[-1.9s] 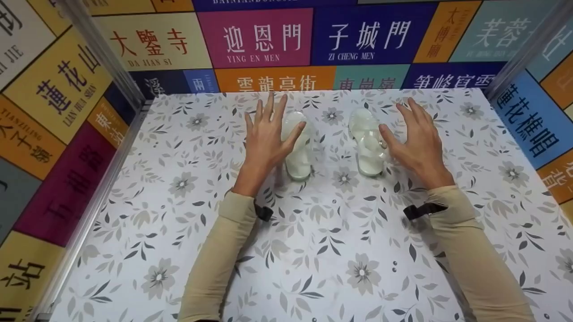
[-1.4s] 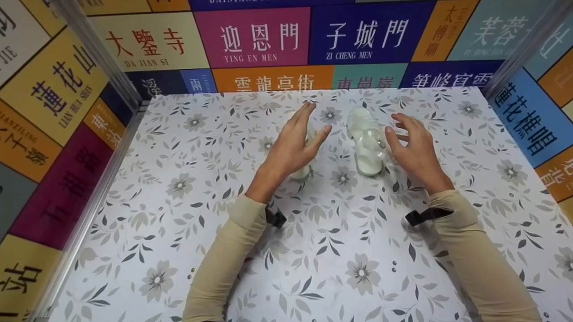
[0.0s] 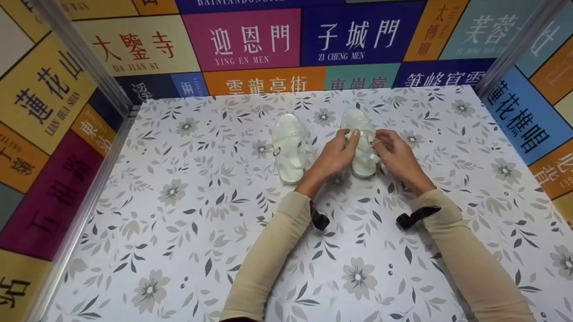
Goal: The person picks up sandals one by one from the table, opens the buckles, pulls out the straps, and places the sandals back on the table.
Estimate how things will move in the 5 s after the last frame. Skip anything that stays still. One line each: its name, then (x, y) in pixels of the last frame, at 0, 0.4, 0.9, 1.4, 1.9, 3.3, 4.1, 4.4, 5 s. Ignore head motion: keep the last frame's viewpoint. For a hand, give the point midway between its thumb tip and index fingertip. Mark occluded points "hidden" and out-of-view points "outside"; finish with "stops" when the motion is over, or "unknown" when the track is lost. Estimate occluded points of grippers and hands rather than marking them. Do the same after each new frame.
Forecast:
translucent white sandal: (361, 143) (361, 143) (357, 145) (349, 148) (344, 157) (336, 183) stops
left hand: (360, 126) (364, 133) (360, 136) (355, 140) (351, 149) (342, 178) (356, 184) stops
right hand: (379, 131) (380, 130) (376, 131) (368, 133) (361, 144) (352, 175) (357, 182) (359, 189) (361, 192)

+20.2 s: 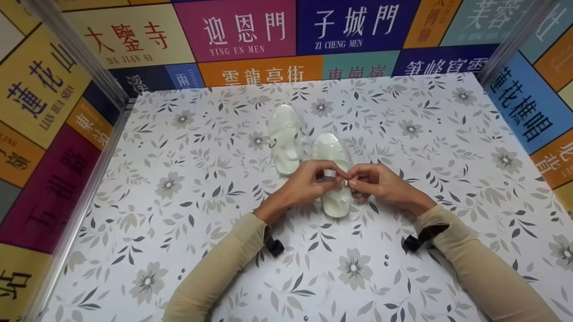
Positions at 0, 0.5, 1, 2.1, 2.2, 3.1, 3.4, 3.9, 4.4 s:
translucent white sandal: (333, 175) (333, 175) (334, 175) (334, 175) (333, 175) (336, 156) (337, 146) (337, 133) (338, 133)
left hand: (348, 177) (346, 170) (338, 144) (334, 165) (335, 164) (339, 154) (344, 145) (342, 133) (341, 130)
right hand: (353, 180) (353, 180) (352, 179) (354, 168) (354, 169) (356, 153) (357, 143) (356, 131) (359, 125)

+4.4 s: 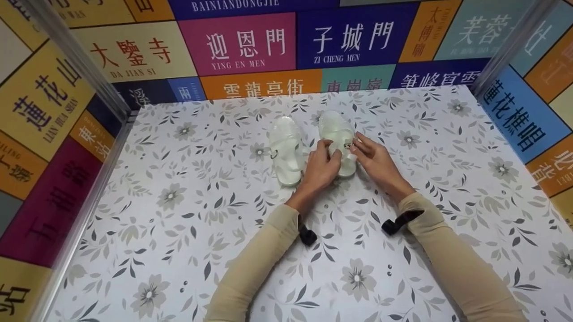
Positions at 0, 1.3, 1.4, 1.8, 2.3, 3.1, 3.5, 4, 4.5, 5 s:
translucent white sandal: (286, 151) (286, 151) (286, 151) (286, 151) (288, 151) (289, 152) (296, 157) (306, 170) (311, 178) (311, 178)
left hand: (341, 142) (348, 132) (343, 129) (308, 125) (276, 131) (287, 143) (295, 152) (305, 166) (306, 173) (304, 177)
right hand: (358, 136) (361, 131) (361, 127) (344, 122) (309, 141) (301, 150) (309, 159) (320, 174) (327, 177) (316, 160)

